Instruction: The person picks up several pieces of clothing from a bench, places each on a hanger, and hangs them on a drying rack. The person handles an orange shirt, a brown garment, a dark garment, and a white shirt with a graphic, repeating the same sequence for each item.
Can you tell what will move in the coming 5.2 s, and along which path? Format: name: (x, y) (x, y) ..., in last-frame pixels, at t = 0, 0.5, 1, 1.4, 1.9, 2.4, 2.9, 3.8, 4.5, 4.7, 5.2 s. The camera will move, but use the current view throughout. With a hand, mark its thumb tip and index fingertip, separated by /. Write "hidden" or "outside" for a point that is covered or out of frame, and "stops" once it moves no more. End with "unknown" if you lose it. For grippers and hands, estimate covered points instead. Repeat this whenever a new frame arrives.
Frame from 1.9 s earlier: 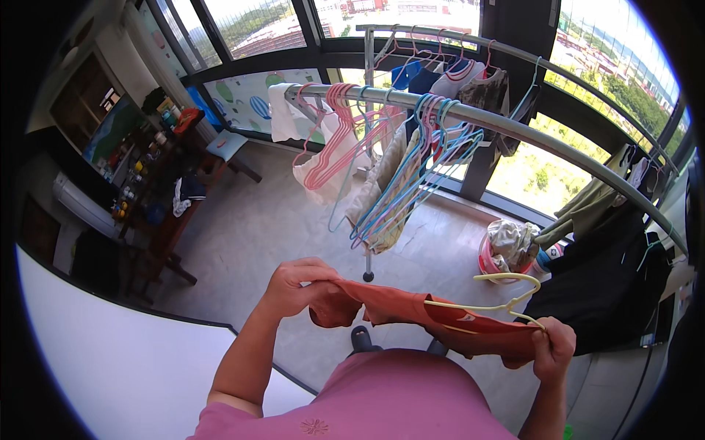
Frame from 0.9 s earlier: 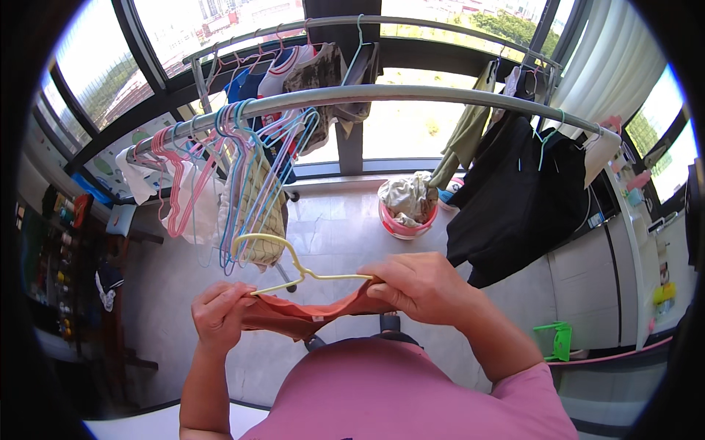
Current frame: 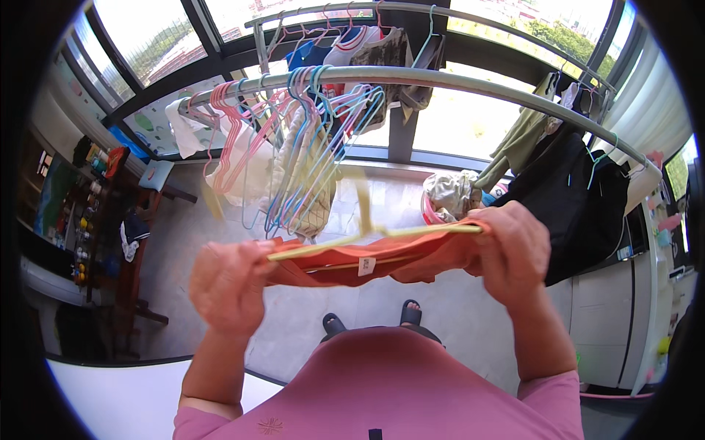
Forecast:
orange shirt: (374, 262) (401, 296) (474, 275) (487, 221) (503, 114) (494, 108) stops
yellow hanger: (369, 231) (418, 266) (491, 209) (499, 169) (532, 58) (524, 52) hidden hidden hidden hidden hidden
left hand: (280, 251)/(276, 243) (351, 262)/(350, 254) (377, 307)/(382, 288) (368, 317)/(369, 301) (340, 348)/(343, 336) (350, 366)/(347, 355) (308, 353)/(307, 340) (212, 372)/(212, 367) (143, 322)/(145, 324) (124, 314)/(126, 316) (127, 295)/(131, 298)
right hand: (463, 229)/(469, 220) (477, 298)/(476, 292) (508, 272)/(510, 263) (509, 174)/(509, 174) (526, 72)/(525, 75) (513, 101)/(519, 108) (407, 304)/(410, 303) (234, 240)/(238, 236) (164, 243)/(169, 242) (153, 224)/(159, 222) (151, 219)/(156, 214)

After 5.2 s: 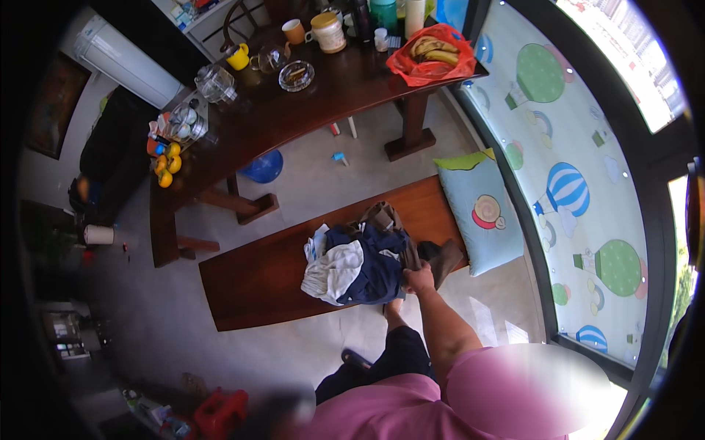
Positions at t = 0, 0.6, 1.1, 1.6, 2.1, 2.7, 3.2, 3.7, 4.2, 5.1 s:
brown pants: (416, 251) (396, 219) (408, 270) outside outside outside outside outside outside hidden
left hand: (295, 407)/(297, 404) (305, 367)/(307, 356) (288, 309)/(289, 297) (379, 340)/(421, 337) outside outside outside outside unknown
right hand: (408, 269)/(422, 261) (421, 207)/(424, 207) (556, 225)/(557, 208) outside outside outside outside outside outside unknown

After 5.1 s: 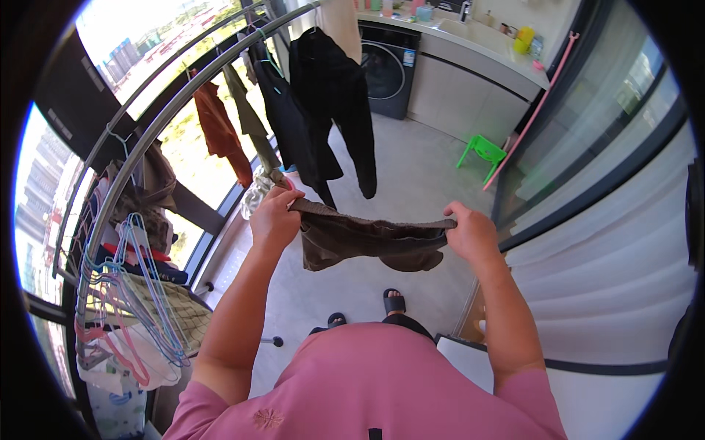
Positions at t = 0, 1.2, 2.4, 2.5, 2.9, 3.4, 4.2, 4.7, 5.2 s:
brown pants: (369, 240) (289, 371) (242, 326) (234, 311) (188, 271) (159, 296) (192, 315) (214, 313) (243, 277)
light blue hanger: hidden hidden (226, 221) (218, 209) (211, 250) (221, 285) (221, 295) (218, 284) (195, 235)
left hand: (290, 208)/(298, 192) (273, 390)/(262, 389) (210, 326)/(203, 329) (197, 310)/(193, 313) (152, 276)/(146, 274) (131, 301)/(118, 283) (155, 347)/(148, 341) (169, 336)/(158, 333) (196, 330)/(184, 330)
right hand: (453, 225)/(450, 213) (264, 317)/(262, 309) (241, 215)/(241, 216) (241, 200)/(241, 204) (231, 220)/(226, 224) (227, 252)/(228, 257) (245, 268)/(252, 264) (233, 273)/(237, 268) (203, 189)/(203, 193)

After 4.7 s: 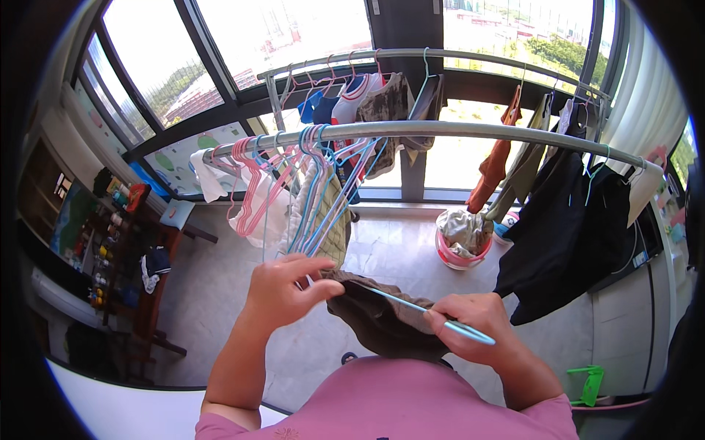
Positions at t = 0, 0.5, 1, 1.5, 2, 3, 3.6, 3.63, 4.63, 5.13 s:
brown pants: (386, 319) (422, 316) (399, 303) (410, 312) (400, 315) (417, 313) (445, 307) (447, 308) (450, 252) (459, 143)
light blue hanger: (413, 307) (446, 273) (398, 250) (412, 269) (397, 276) (400, 287) (450, 276) (452, 277) (457, 191) (473, 80)
left hand: (327, 277)/(320, 261) (349, 295)/(341, 283) (304, 288)/(294, 275) (324, 296)/(315, 279) (325, 297)/(318, 286) (406, 287)/(397, 291) (443, 275)/(439, 268) (445, 277)/(441, 270) (358, 342)/(358, 330) (328, 366)/(323, 363)
right hand: (433, 318)/(439, 319) (500, 263)/(488, 249) (507, 264)/(505, 262) (504, 271)/(503, 276) (473, 302)/(484, 291) (480, 296)/(475, 272) (496, 307)/(504, 278) (498, 307)/(506, 280) (469, 205)/(467, 198) (467, 98)/(467, 100)

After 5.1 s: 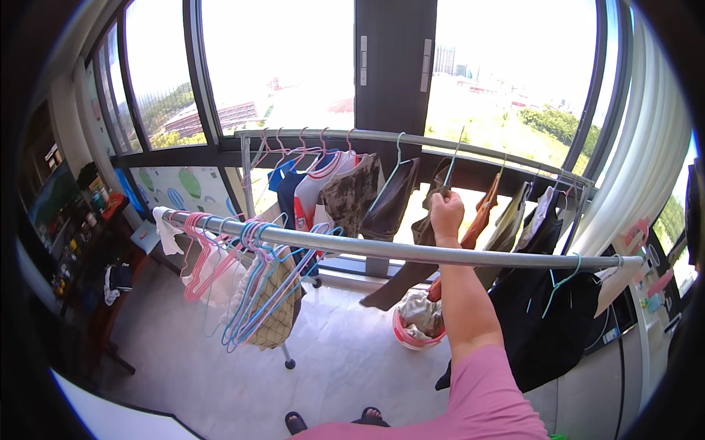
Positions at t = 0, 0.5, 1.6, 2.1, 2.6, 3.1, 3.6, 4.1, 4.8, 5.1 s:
brown pants: (424, 236) (417, 251) stops
light blue hanger: (449, 170) (434, 183) stops
navy shorts: (121, 277) (121, 277) (121, 277) (121, 277) (121, 277) (120, 272) (81, 230) (61, 228) (78, 260) (81, 270)
left hand: (265, 425)/(261, 422) (246, 439)/(244, 438) outside (137, 381)/(140, 382) (104, 348)/(108, 352) (91, 318)/(94, 323) (90, 298)/(92, 300) (65, 233)/(67, 226) (84, 245)/(83, 242) (81, 264)/(81, 258)
right hand: (437, 194)/(438, 195) (379, 310)/(385, 309) (180, 307)/(185, 304) (142, 316)/(146, 317) (121, 284)/(125, 282) (115, 285)/(120, 285) (82, 228)/(84, 226) (60, 228)/(60, 224) (85, 281)/(83, 278) (84, 311)/(79, 305)

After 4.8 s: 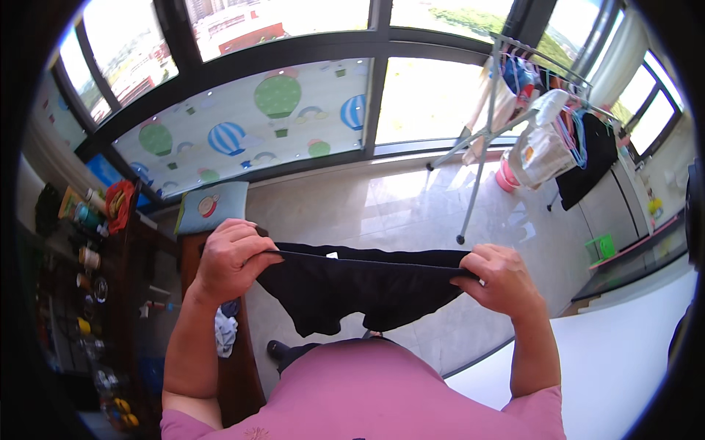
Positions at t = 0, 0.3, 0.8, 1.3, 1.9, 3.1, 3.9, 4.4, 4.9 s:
navy shorts: (358, 288) (475, 253) (530, 229) (574, 259) (596, 248) (599, 214) (581, 218) (591, 201) (592, 215)
left hand: (276, 257)/(269, 249) (390, 281)/(382, 266) (517, 234)/(531, 218) (568, 240)/(574, 241) (597, 216)/(601, 221) (590, 222)/(586, 220) (570, 237)/(568, 235) (593, 212)/(594, 204) (591, 221)/(591, 215)
right hand: (457, 280)/(473, 272) (533, 291)/(541, 287) (533, 259)/(543, 260) (574, 281)/(576, 285) (590, 287)/(591, 285) (618, 237)/(618, 235) (588, 202)/(584, 198) (579, 147)/(573, 146) (573, 126)/(570, 127)

